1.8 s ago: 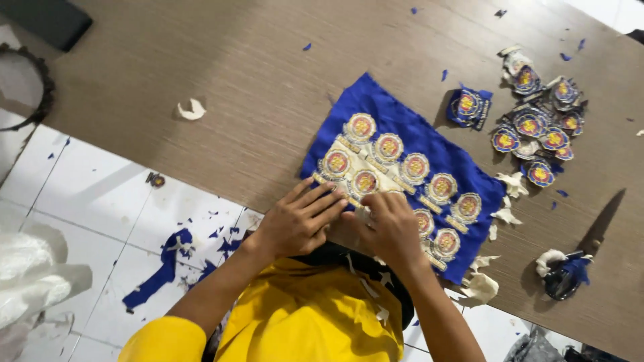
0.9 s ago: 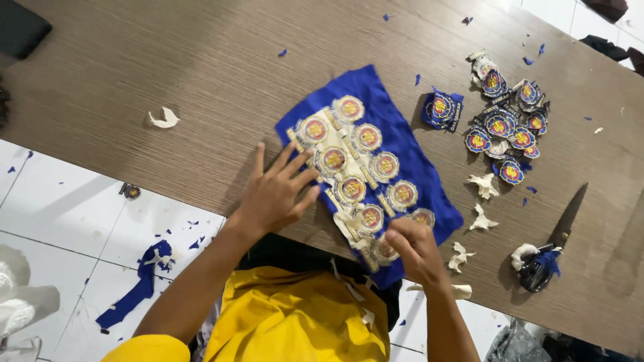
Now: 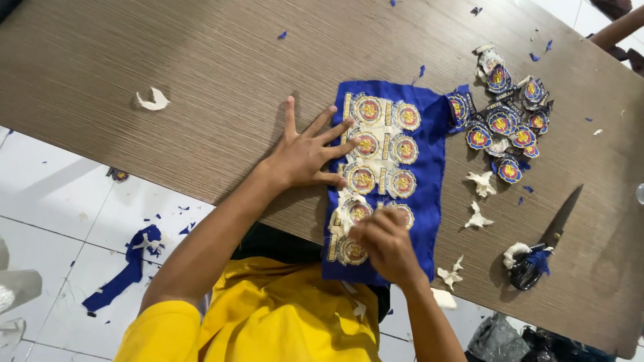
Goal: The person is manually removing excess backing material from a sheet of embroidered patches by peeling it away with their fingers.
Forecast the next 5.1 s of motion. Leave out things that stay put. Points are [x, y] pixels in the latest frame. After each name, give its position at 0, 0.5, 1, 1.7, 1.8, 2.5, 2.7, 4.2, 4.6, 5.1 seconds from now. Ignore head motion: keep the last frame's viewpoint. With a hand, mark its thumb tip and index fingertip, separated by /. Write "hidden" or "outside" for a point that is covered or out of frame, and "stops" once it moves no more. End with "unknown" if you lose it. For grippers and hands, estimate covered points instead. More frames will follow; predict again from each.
left hand: [350, 186]/[358, 143] [334, 185]/[346, 168] [324, 239]/[331, 194] [320, 245]/[337, 189] [320, 245]/[335, 190] [316, 243]/[338, 187] [317, 235]/[329, 175] [319, 214]/[325, 196] [332, 225]/[321, 168] [326, 225]/[332, 163]
right hand: [352, 233]/[349, 235] [360, 244]/[352, 237] [323, 216]/[333, 212] [318, 214]/[332, 215] [323, 212]/[330, 214] [355, 212]/[349, 217] [356, 215]/[351, 213] [329, 237]/[328, 212] [333, 232]/[333, 227] [331, 240]/[333, 241]

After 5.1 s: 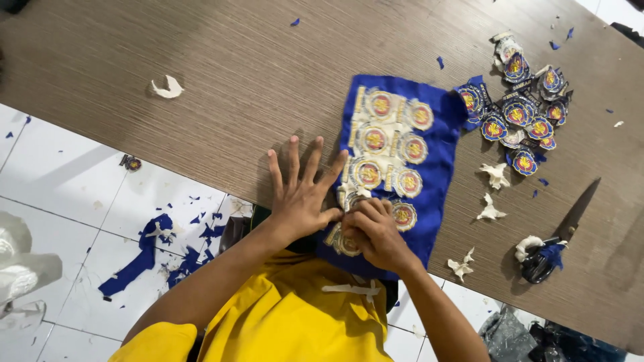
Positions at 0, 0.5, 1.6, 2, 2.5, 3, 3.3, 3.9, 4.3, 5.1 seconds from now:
blue fabric sheet of embroidered patches: [390, 177] [398, 175] [400, 168] [405, 184] [392, 186] [393, 189] [394, 188] [399, 190] [398, 190] [395, 195]
left hand: [338, 214]/[345, 152] [345, 196]/[336, 220] [341, 191]/[333, 194] [347, 209]/[366, 186] [355, 163]/[337, 121] [356, 175]/[368, 170] [364, 183]/[364, 179] [367, 192]/[368, 189] [365, 188]/[368, 185] [357, 187]/[352, 182]
right hand: [343, 228]/[345, 229] [360, 211]/[356, 214] [408, 207]/[395, 213] [388, 222]/[388, 212] [387, 216]/[386, 204] [381, 208]/[383, 206] [364, 182]/[377, 176] [368, 188]/[381, 181] [366, 196]/[384, 185] [362, 191]/[388, 184]

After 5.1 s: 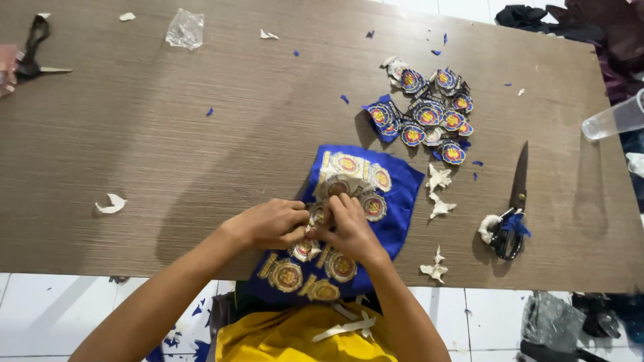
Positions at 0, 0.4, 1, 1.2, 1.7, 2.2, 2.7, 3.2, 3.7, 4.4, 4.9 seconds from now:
blue fabric sheet of embroidered patches: [340, 226] [335, 224] [336, 227] [335, 227] [336, 227] [335, 228] [336, 227] [334, 228] [337, 227] [340, 214] [339, 213]
left hand: [303, 232]/[299, 228] [303, 203]/[296, 198] [295, 198]/[281, 203] [306, 191]/[300, 201] [292, 207]/[293, 203] [291, 188]/[278, 199] [292, 195]/[289, 192] [293, 194]/[291, 190] [210, 165]/[186, 139] [296, 231]/[303, 201] [298, 246]/[301, 198]
right hand: [310, 233]/[329, 219] [303, 234]/[324, 216] [303, 208]/[319, 205] [303, 208]/[320, 203] [305, 208]/[320, 206] [303, 208]/[320, 206] [307, 207]/[321, 206] [306, 207]/[321, 207] [309, 206]/[325, 204] [307, 218]/[308, 213] [298, 211]/[304, 211]

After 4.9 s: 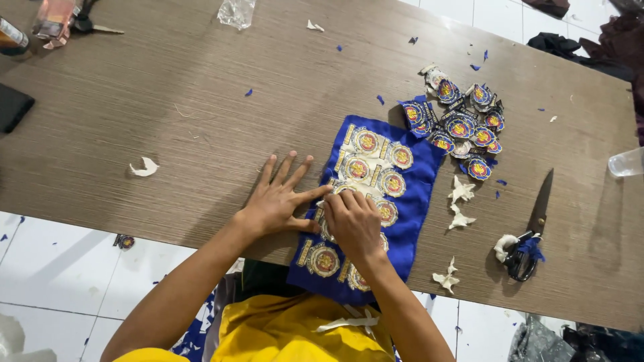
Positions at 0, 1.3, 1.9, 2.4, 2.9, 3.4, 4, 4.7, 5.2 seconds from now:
left hand: [320, 235]/[328, 189] [319, 234]/[329, 187] [320, 234]/[331, 186] [336, 224]/[342, 193] [337, 243]/[345, 191] [333, 244]/[345, 189] [334, 234]/[348, 196] outside [339, 260]/[328, 203]
right hand: [325, 202]/[330, 202] [331, 207]/[324, 199] [340, 234]/[342, 242] [336, 214]/[336, 206] [352, 234]/[355, 208] [343, 228]/[351, 213] [388, 222]/[387, 204] [357, 212]/[367, 185] [334, 214]/[347, 186]

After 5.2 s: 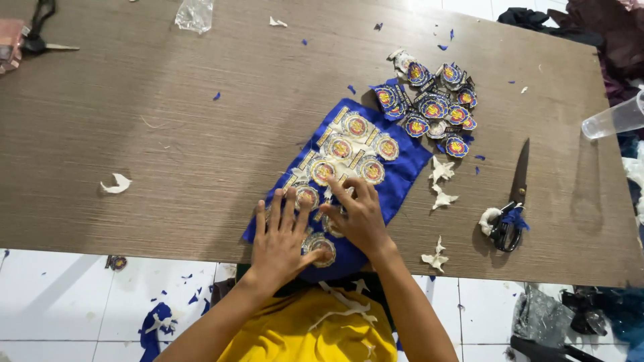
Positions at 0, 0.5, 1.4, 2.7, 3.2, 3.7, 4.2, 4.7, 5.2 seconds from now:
blue fabric sheet of embroidered patches: [338, 191] [339, 208] [330, 222] [327, 226] [309, 223] [307, 224] [304, 225] [295, 211] [307, 213]
left hand: [327, 253]/[308, 198] [299, 270]/[302, 196] [300, 197]/[300, 182] [302, 203]/[299, 173] [305, 188]/[291, 166] [314, 198]/[299, 163] [316, 203]/[301, 168] [312, 195]/[311, 168] [310, 175]/[315, 163]
right hand: [316, 208]/[326, 179] [351, 241]/[347, 234] [326, 186]/[317, 181] [345, 153]/[344, 143] [323, 176]/[320, 170] [323, 186]/[319, 177] [339, 145]/[344, 145] [325, 206]/[329, 169] [322, 170]/[323, 162]

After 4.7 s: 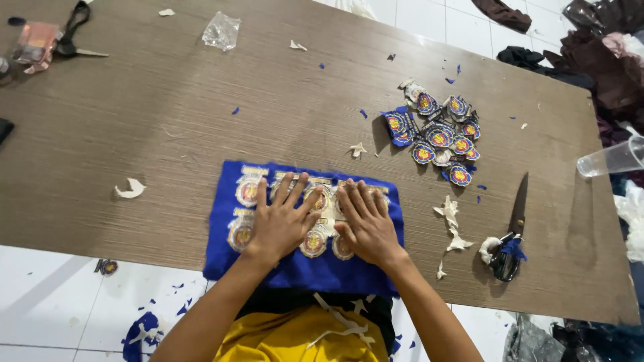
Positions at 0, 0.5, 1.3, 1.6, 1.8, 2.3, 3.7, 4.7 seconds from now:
blue fabric sheet of embroidered patches: [304, 229] [314, 231] [313, 229] [315, 233] [317, 232] [319, 230] [315, 234] [320, 208]
narrow white backing scrap: hidden hidden hidden [340, 203] [382, 157] [379, 166] stops
left hand: [322, 214]/[322, 189] [320, 195]/[325, 183] [319, 196]/[330, 182] [327, 210]/[331, 182] [326, 208]/[326, 175] [318, 196]/[325, 178] [326, 206]/[335, 187] [268, 216]/[265, 186]
right hand: [333, 226]/[339, 191] [332, 190]/[333, 183] [330, 192]/[334, 192] [347, 197]/[345, 194] [374, 189]/[375, 162] [337, 188]/[337, 183] [334, 202]/[335, 193] [346, 198]/[352, 193]

